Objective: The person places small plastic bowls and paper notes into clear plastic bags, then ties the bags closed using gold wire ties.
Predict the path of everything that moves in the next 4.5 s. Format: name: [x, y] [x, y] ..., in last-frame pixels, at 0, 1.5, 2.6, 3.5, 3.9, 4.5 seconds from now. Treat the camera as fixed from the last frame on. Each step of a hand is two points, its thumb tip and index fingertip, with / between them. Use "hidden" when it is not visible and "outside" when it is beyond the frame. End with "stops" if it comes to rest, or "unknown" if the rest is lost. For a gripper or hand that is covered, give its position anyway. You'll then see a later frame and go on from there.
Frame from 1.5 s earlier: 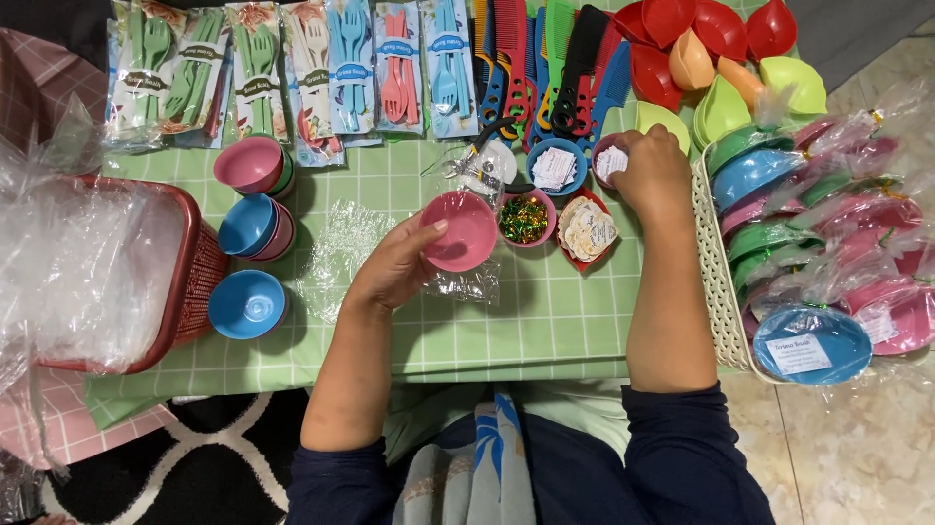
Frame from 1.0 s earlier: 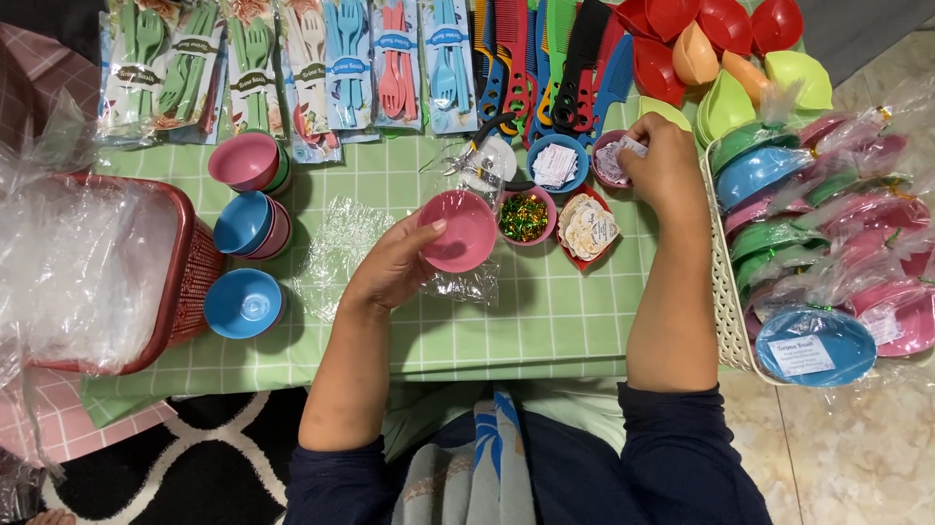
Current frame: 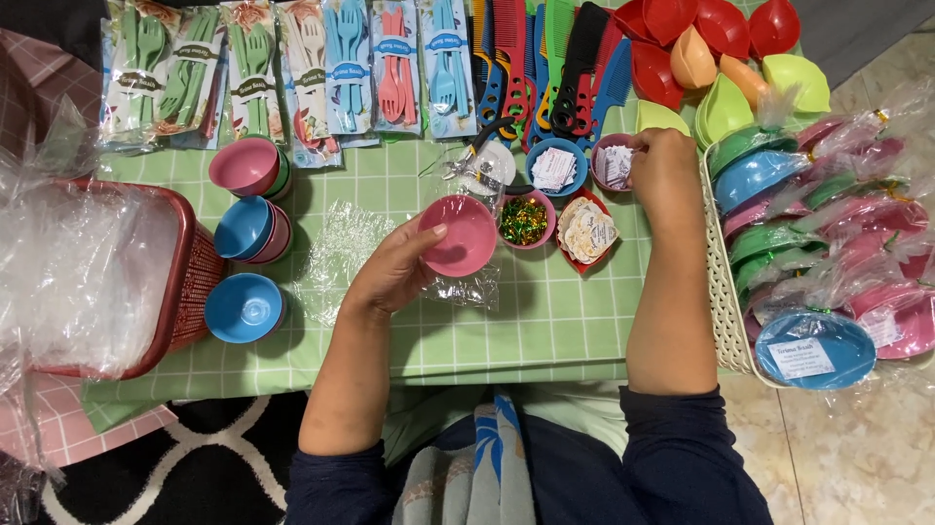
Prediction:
pink bowl in clear plastic bag: [457, 236] [466, 240] [471, 230] [459, 241] [469, 245] [473, 247]
small white paper note: hidden [602, 123] [475, 226] [461, 238] [472, 243] [475, 245]
left hand: [442, 231]/[455, 214] [450, 236]/[464, 207] [462, 230]/[466, 186] [421, 202]/[438, 185] [441, 207]/[465, 206] [430, 206]/[453, 194]
right hand: [643, 159]/[630, 152] [615, 122]/[611, 100] [524, 164]/[511, 147] [472, 195]/[476, 203] [479, 187]/[478, 200] [490, 177]/[488, 195]

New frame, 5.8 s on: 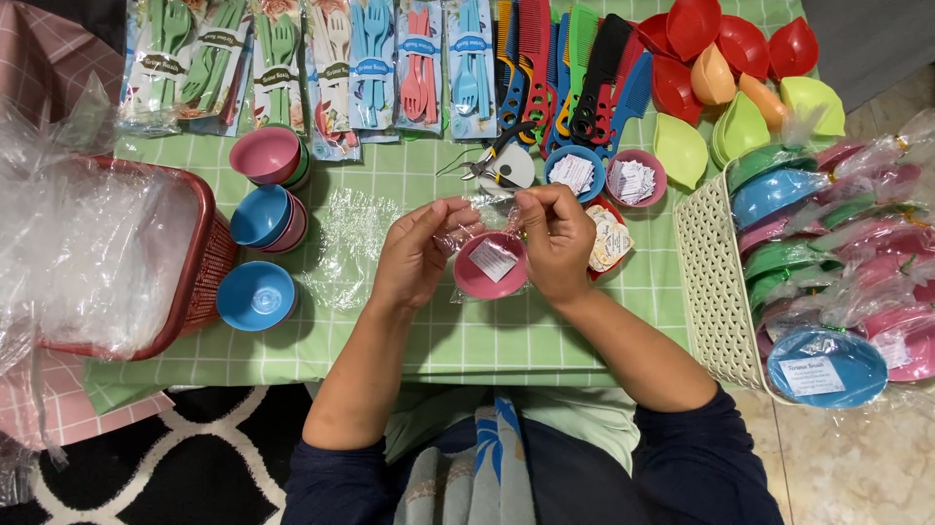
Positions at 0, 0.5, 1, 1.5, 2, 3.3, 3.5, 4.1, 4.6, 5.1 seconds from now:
pink bowl in clear plastic bag: [491, 261] [468, 233] [457, 234] [487, 244] [489, 250] [492, 293] [493, 290] [488, 289] [486, 296] [479, 298]
small white paper note: [492, 260] [471, 234] [462, 236] [487, 246] [486, 247] [479, 293] [481, 289] [485, 287] [477, 295] [476, 297]
left hand: [440, 204]/[466, 197] [439, 201]/[456, 190] [424, 193]/[450, 186] [459, 210]/[482, 201] [437, 203]/[456, 188] [500, 258]/[515, 254] [494, 255]/[499, 245] [493, 255]/[497, 231] [500, 250]/[503, 252] [495, 254]/[500, 259]
right hand: [526, 192]/[519, 202] [498, 208]/[508, 169] [475, 238]/[482, 182] [508, 189]/[502, 206] [516, 186]/[509, 197] [517, 245]/[507, 242] [522, 234]/[508, 236] [519, 234]/[507, 245] [520, 229]/[501, 231] [513, 258]/[504, 253]

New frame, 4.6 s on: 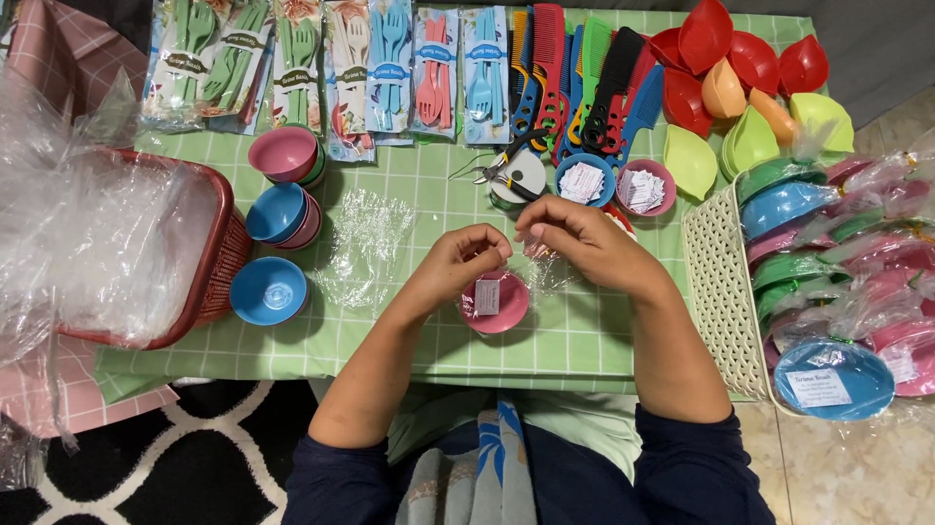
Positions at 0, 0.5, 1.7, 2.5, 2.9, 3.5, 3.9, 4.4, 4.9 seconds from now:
pink bowl in clear plastic bag: [495, 298] [489, 299] [505, 258] [497, 271] [498, 274] [493, 278] [488, 282] [498, 273] [499, 276]
small white paper note: [486, 296] [486, 298] [506, 253] [495, 266] [498, 271] [495, 273] [489, 276] [500, 269] [503, 272]
left hand: [510, 253]/[513, 255] [506, 256]/[510, 262] [494, 241]/[490, 240] [481, 225]/[482, 223] [494, 233]/[491, 227] [476, 228]/[475, 233] [470, 223]/[473, 237] [481, 232]/[484, 234] [494, 236]/[486, 242]
right hand: [531, 232]/[512, 233] [524, 261]/[515, 255] [515, 248]/[517, 186] [495, 224]/[488, 218] [503, 216]/[493, 215] [492, 230]/[490, 220] [485, 237]/[482, 236] [502, 224]/[494, 217] [509, 219]/[493, 220]

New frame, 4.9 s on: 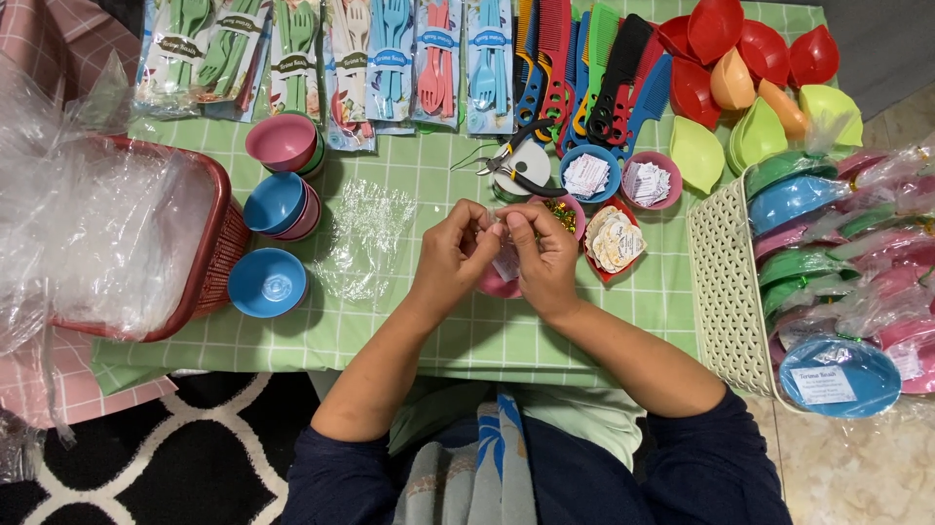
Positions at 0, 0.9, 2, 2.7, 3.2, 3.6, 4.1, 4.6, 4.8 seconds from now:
pink bowl in clear plastic bag: [501, 270] [490, 268] [493, 260] [495, 230] [492, 256] [502, 268] [476, 247] stops
small white paper note: [505, 265] hidden hidden hidden [497, 269] [500, 276] [478, 259] stops
left hand: [497, 229]/[489, 234] [474, 216]/[481, 234] [481, 227]/[479, 236] [487, 223]/[493, 236] [511, 244]/[521, 219] [503, 232]/[521, 233] [468, 204]/[481, 209] [473, 208]/[487, 214] [475, 210]/[487, 216]
right hand: [513, 212]/[496, 213] [491, 231]/[491, 226] [495, 227]/[500, 221] [483, 234]/[490, 228] [507, 220]/[509, 217] [505, 223]/[507, 222] [566, 208]/[561, 205] [565, 237]/[565, 240] [566, 235]/[569, 239]

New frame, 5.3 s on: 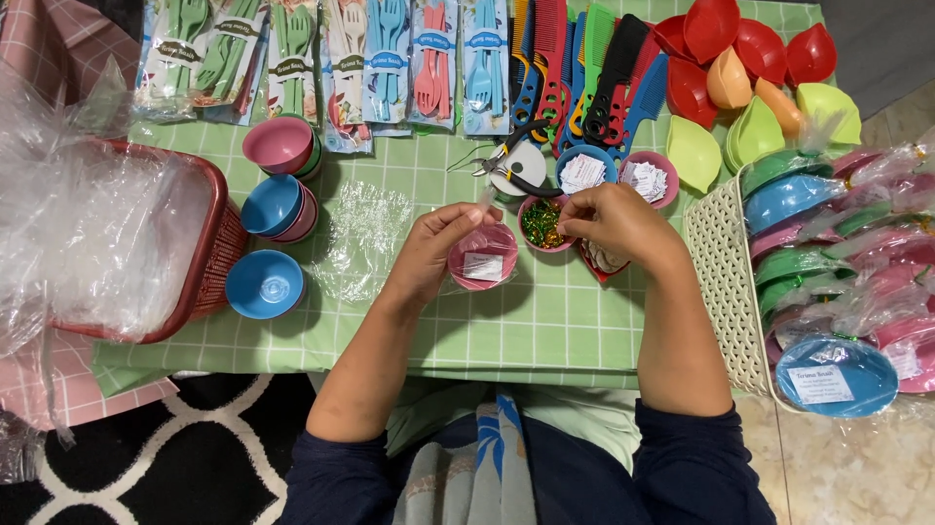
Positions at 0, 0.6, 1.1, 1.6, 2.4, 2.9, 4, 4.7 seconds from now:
pink bowl in clear plastic bag: [482, 255] [491, 262] [496, 268] [501, 265] [475, 253] [508, 266] [518, 269] [515, 259]
small white paper note: [482, 267] [488, 274] [493, 281] [498, 274] [474, 263] [514, 273] stops
shiny wire twist tie: hidden [567, 208] [570, 195] [530, 236] [512, 243] [500, 248] [510, 235] [500, 221]
left hand: [481, 216]/[493, 221] [497, 225]/[509, 231] [505, 232]/[516, 239] [514, 239]/[525, 243] [487, 226]/[494, 224] [498, 230]/[501, 233] [503, 240]/[509, 235] [494, 228]/[495, 217]
right hand: [561, 227]/[563, 231] [580, 214]/[573, 201] [575, 201]/[572, 182] [541, 231]/[536, 207] [558, 209]/[579, 173] [515, 256]/[522, 218] [522, 232]/[530, 199] [505, 223]/[522, 197]

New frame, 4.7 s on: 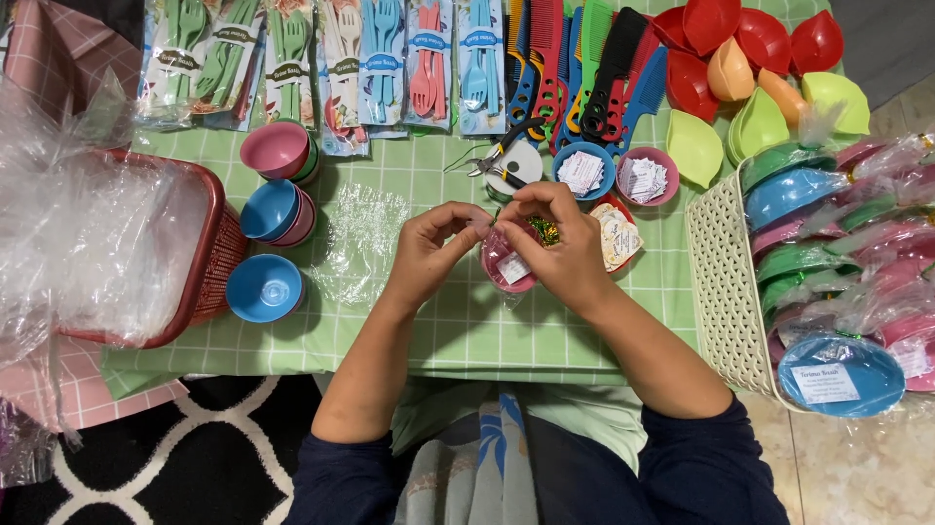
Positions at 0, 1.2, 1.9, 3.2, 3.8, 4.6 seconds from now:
pink bowl in clear plastic bag: [510, 260] [489, 250] [491, 247] [503, 270] [493, 264] [472, 260]
small white paper note: [513, 268] [491, 255] [491, 251] [506, 278] [492, 274] [486, 273]
left hand: [488, 228]/[489, 217] [484, 217]/[478, 217] [479, 215]/[480, 208] [506, 245]/[504, 238] [499, 232]/[504, 227] [448, 222]/[456, 235]
right hand: [499, 223]/[515, 197] [497, 221]/[524, 205] [501, 216]/[526, 210] [499, 224]/[493, 213] [506, 208]/[505, 212] [474, 255]/[481, 229]

